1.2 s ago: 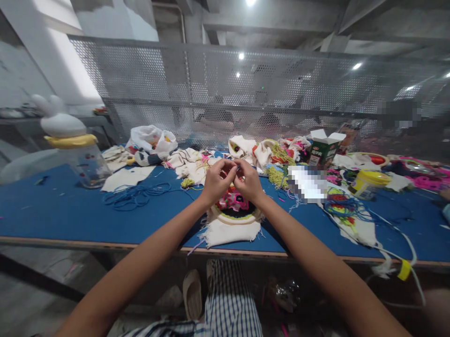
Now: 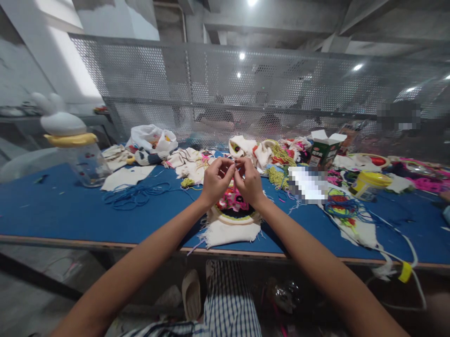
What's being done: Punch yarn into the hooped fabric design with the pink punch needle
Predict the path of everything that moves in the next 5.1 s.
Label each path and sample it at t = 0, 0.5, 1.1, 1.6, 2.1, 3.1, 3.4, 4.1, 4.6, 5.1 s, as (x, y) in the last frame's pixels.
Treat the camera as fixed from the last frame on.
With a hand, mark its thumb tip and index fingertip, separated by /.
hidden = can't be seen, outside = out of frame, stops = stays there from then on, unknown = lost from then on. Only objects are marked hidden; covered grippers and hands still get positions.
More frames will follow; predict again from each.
right hand: (236, 169)/(234, 164) (234, 168)/(233, 164) (234, 166)/(235, 172) (234, 165)/(235, 173) (234, 164)/(234, 172) (233, 165)/(232, 173) (233, 165)/(233, 173) (234, 167)/(233, 174) (234, 168)/(233, 175) (231, 169)/(229, 175)

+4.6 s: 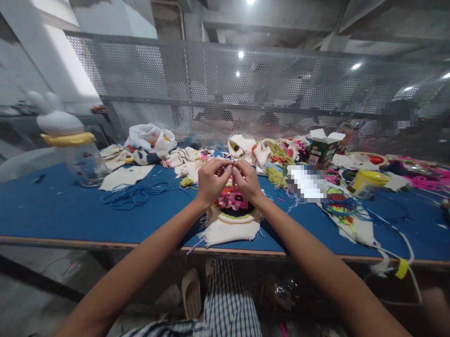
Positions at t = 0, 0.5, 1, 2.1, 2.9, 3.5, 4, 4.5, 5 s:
left hand: (231, 166)/(235, 165) (230, 165)/(232, 164) (231, 164)/(229, 167) (230, 164)/(229, 167) (231, 166)/(231, 165) (232, 167)/(232, 163) (232, 166)/(232, 163) (231, 166)/(231, 163) (240, 175)/(237, 177)
right hand: (233, 167)/(232, 174) (231, 168)/(229, 174) (229, 169)/(228, 175) (232, 166)/(231, 169) (234, 165)/(232, 167) (232, 164)/(232, 170) (232, 165)/(232, 169) (230, 166)/(233, 168) (236, 163)/(235, 165)

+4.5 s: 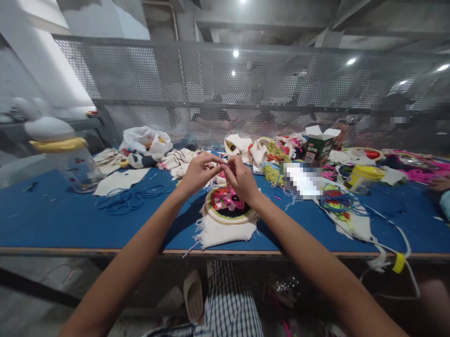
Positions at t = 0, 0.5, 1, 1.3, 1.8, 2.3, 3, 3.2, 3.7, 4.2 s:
pink punch needle: (228, 180) (230, 180) (231, 174) (236, 170) (238, 168) (238, 168) (227, 178) stops
left hand: (225, 166)/(225, 163) (234, 175)/(233, 177) (233, 181)/(234, 180) (229, 180)/(228, 181) (220, 175)/(219, 173) (216, 175)/(214, 173) (218, 167)/(219, 163) (220, 168)/(222, 163) (218, 166)/(220, 165) (206, 159)/(205, 154)
right hand: (224, 166)/(227, 168) (231, 162)/(230, 165) (232, 158)/(230, 161) (250, 154)/(247, 153) (256, 155)/(254, 154) (256, 154)/(254, 153) (226, 162)/(224, 162) (222, 166)/(221, 166) (219, 169)/(218, 171) (221, 166)/(220, 167)

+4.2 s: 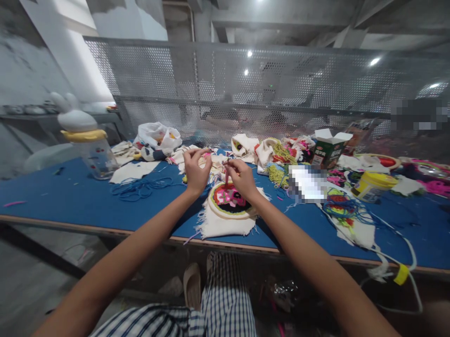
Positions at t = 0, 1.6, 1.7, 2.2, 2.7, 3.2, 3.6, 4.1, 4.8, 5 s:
pink punch needle: (227, 176) (235, 168) (235, 168) (236, 168) (236, 168) (236, 168) (234, 169) (220, 166) (262, 177) (254, 181)
left hand: (212, 156)/(211, 151) (227, 177)/(228, 177) (227, 178)/(227, 178) (227, 177)/(227, 178) (228, 177)/(228, 177) (227, 177)/(227, 176) (229, 177)/(228, 174) (224, 166)/(222, 162) (225, 187)/(224, 190) (227, 189)/(230, 190)

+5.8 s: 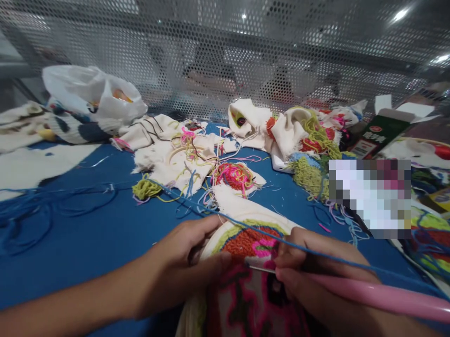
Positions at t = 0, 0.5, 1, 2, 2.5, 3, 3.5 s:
pink punch needle: (366, 294) (356, 288) (329, 272) (289, 248) (293, 245) (292, 248) (291, 251)
embroidery hoop with fabric design: (250, 290) (248, 291) (258, 302) (267, 327) stops
blue yarn: (28, 213) (28, 213) (28, 213) (167, 189) (296, 167) (255, 181) (226, 98)
left hand: (242, 250)/(251, 243) (240, 253)/(240, 248) (243, 251)/(250, 246) unknown
right hand: (273, 267)/(291, 289) (268, 261)/(284, 283) unknown

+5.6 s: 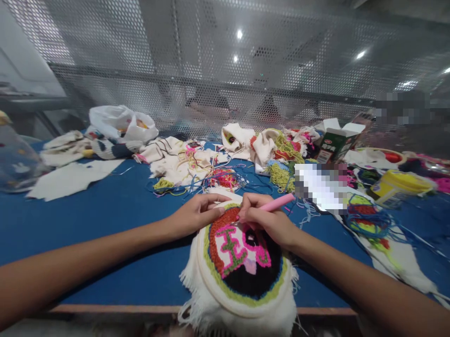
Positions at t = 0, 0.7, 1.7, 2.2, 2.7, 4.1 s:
pink punch needle: (270, 206) (275, 201) (269, 242) (283, 226) (264, 252) (264, 236)
embroidery hoop with fabric design: (243, 255) (242, 256) (244, 270) stops
left hand: (229, 210)/(234, 204) (230, 210)/(234, 205) (228, 228)/(239, 208) (229, 233)/(242, 217) (229, 230)/(244, 218) (232, 227)/(245, 219)
right hand: (240, 216)/(250, 219) (249, 210)/(255, 214) (236, 245)/(243, 244) (246, 234)/(255, 235) (233, 250)/(238, 250) (232, 245)/(237, 244)

